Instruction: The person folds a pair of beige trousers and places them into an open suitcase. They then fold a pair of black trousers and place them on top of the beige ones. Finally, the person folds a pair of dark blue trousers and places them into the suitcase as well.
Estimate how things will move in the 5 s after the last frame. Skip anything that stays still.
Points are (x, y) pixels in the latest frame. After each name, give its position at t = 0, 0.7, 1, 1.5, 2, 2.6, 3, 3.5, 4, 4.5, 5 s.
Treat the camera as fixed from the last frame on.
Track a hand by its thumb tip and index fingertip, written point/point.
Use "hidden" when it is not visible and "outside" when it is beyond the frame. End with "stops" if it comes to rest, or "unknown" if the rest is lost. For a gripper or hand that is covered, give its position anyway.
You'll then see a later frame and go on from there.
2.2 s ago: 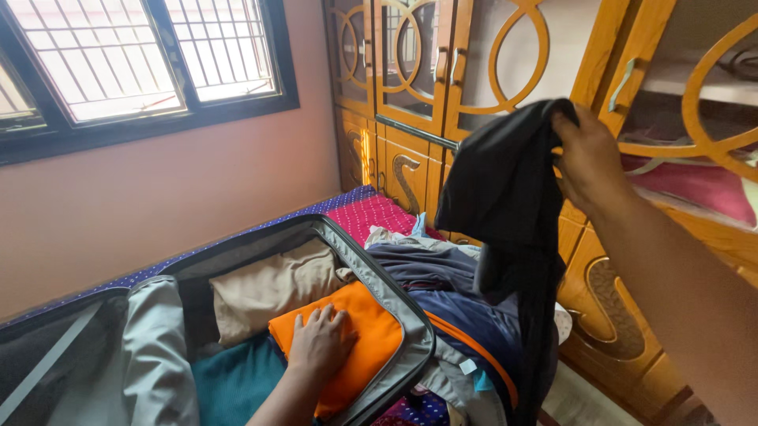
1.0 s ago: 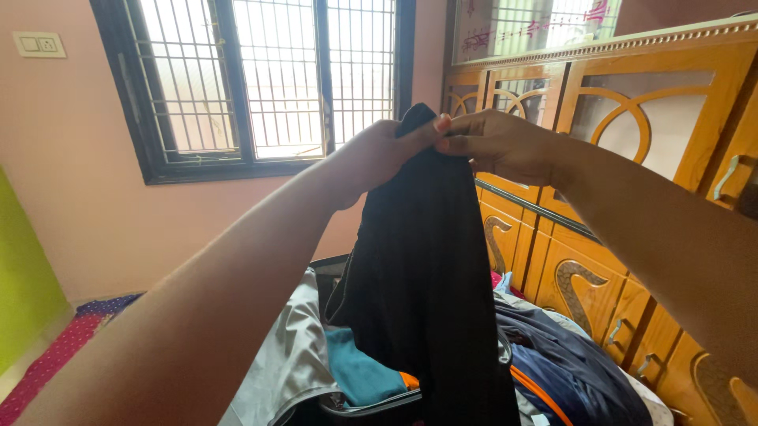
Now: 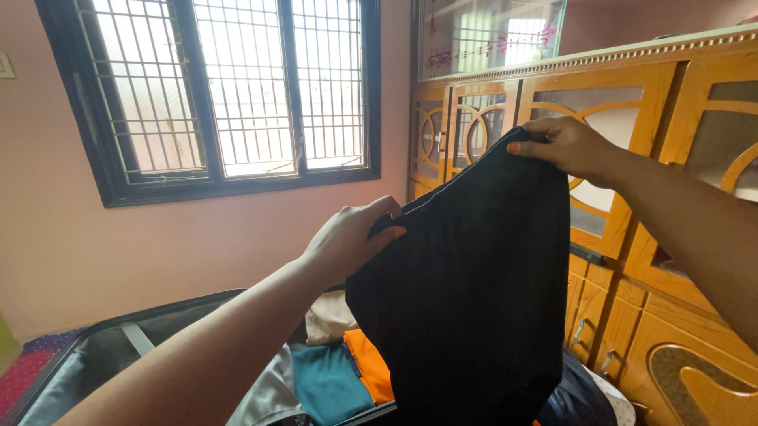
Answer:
black trousers: (474, 296) (474, 286) (473, 298) (436, 315) (426, 299) (422, 283) (448, 277) (467, 277) (485, 284) (504, 256) (430, 216)
left hand: (406, 230)/(396, 209) (411, 245)/(435, 214) (423, 211)/(426, 202) (427, 211)/(415, 203) (404, 216)/(410, 163) (394, 191)/(412, 136) (404, 185)/(434, 119) (395, 176)/(421, 101) (386, 191)/(406, 123) (388, 181)/(388, 160) (280, 179)/(286, 165)
right hand: (511, 149)/(508, 143) (511, 146)/(507, 148) (481, 186)/(480, 176) (441, 228)/(429, 219) (469, 330)/(464, 353) (482, 284)/(455, 299) (541, 238)/(526, 224) (574, 244)/(544, 225) (584, 256)/(595, 248) (554, 205)/(572, 188) (446, 186)/(458, 177)

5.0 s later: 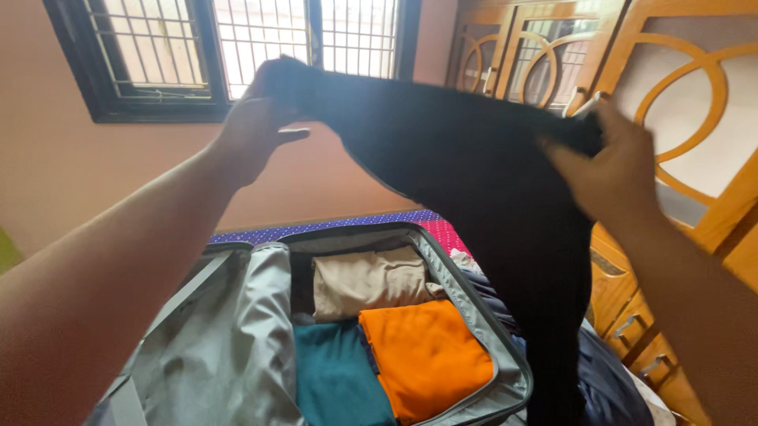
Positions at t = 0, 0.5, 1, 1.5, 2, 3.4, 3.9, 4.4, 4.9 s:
black trousers: (503, 189) (266, 293) (204, 357) (174, 381) (177, 403) (211, 379) (213, 380) (294, 355) (302, 347)
left hand: (290, 111)/(299, 90) (8, 251)/(24, 253) outside outside outside (311, 318)/(309, 308) (293, 293)/(294, 291) (286, 286)/(290, 279) (279, 282)/(280, 277)
right hand: (539, 147)/(558, 135) (252, 356)/(274, 341) outside outside outside (402, 298)/(407, 299) (393, 312)/(401, 301) (517, 294)/(524, 286) (571, 278)/(576, 284)

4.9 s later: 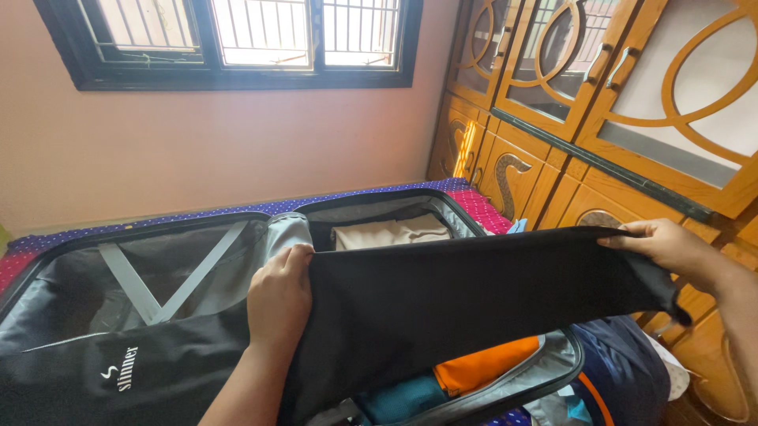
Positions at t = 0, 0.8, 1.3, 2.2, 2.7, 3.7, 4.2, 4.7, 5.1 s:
black trousers: (332, 325) (334, 342) (283, 363) (201, 370) (176, 386) (160, 403) (151, 402) stops
left hand: (308, 257)/(308, 252) (348, 259)/(342, 247) (267, 276)/(302, 275) outside outside outside (337, 403)/(354, 375) (346, 417)/(354, 400) (340, 397)/(337, 374)
right hand: (609, 245)/(611, 252) (638, 157)/(629, 150) (322, 246)/(284, 192) (369, 270)/(363, 270) (351, 292)/(341, 276) (349, 296)/(341, 281) (344, 301)/(329, 284) (341, 295)/(323, 278) (337, 300)/(320, 275)

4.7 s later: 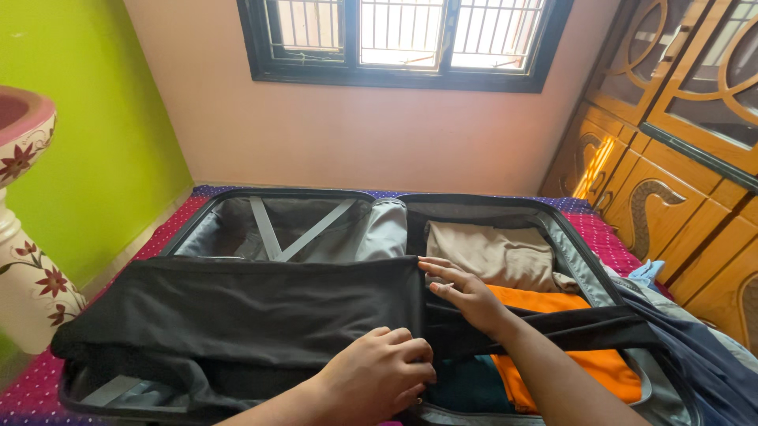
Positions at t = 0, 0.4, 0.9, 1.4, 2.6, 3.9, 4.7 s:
black trousers: (267, 325) (267, 329) (268, 330) (269, 330) (259, 331) (249, 335) (247, 335)
left hand: (420, 396)/(429, 383) (416, 377)/(417, 356) (437, 369)/(427, 354) (430, 378)/(416, 365) (435, 309)/(433, 277) (372, 270)/(388, 254) (374, 269)/(388, 251)
right hand: (433, 286)/(418, 267) (428, 290)/(416, 264) (428, 291)/(415, 262) (427, 291)/(416, 262) (431, 296)/(419, 259) (423, 366)/(424, 349) (414, 373)/(413, 357)

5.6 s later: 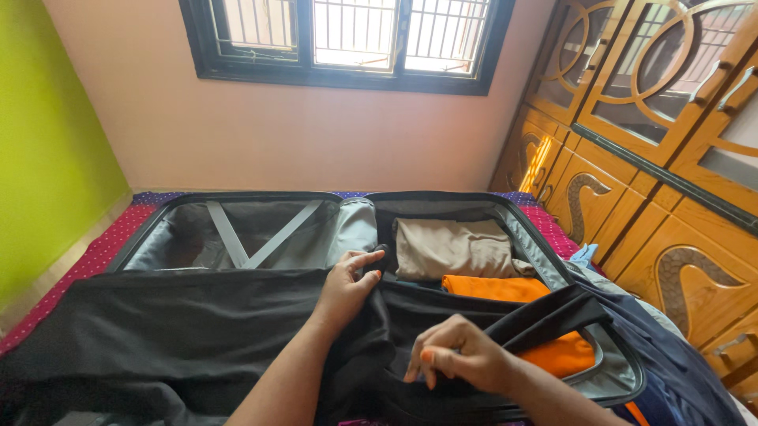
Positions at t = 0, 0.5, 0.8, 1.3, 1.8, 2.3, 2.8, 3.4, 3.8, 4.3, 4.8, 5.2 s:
black trousers: (237, 343) (238, 339) (240, 334) (247, 333) (251, 339) (252, 334) (257, 333) (262, 330) (259, 327) (275, 299) (232, 329) (234, 339)
left hand: (378, 274)/(382, 252) (377, 278)/(382, 250) (387, 287)/(387, 262) (396, 286)/(389, 262) (397, 282)/(385, 253) (408, 301)/(399, 270) (410, 302)/(400, 275) (410, 304)/(401, 280) (404, 298)/(397, 276) (392, 303)/(392, 283) (387, 294)/(389, 289) (389, 293)/(388, 286)
right hand: (426, 354)/(430, 377) (398, 281)/(402, 280) (402, 266)/(401, 245) (426, 297)/(424, 293) (413, 381)/(418, 357) (513, 326)/(521, 322) (566, 310)/(562, 295) (634, 295)/(637, 291) (625, 299)/(630, 279) (406, 247)/(390, 186) (398, 284)/(397, 260) (401, 296)/(403, 270)

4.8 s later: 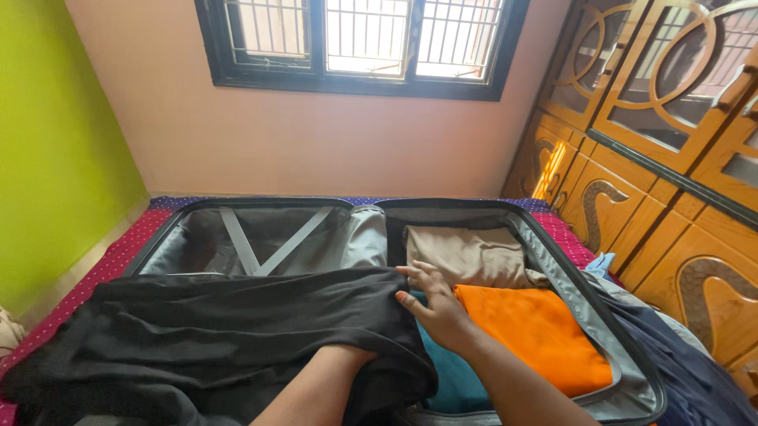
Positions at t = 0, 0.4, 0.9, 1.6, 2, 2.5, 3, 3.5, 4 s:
black trousers: (237, 337) (238, 347) (260, 332) (274, 351) (271, 345) (275, 345) (266, 340) stops
left hand: (393, 304)/(394, 299) (395, 303)/(394, 296) (299, 321)/(298, 292) (122, 286)/(141, 286) (86, 265)/(88, 275) (114, 276)/(128, 292) (99, 301)/(119, 261) (84, 318)/(120, 270) (115, 306)/(84, 311)
right hand: (403, 295)/(402, 270) (406, 307)/(409, 280) (409, 305)/(410, 277) (408, 305)/(408, 275) (407, 304)/(407, 276) (405, 302)/(406, 275) (405, 301)/(406, 274) (402, 301)/(408, 267) (406, 309)/(393, 289)

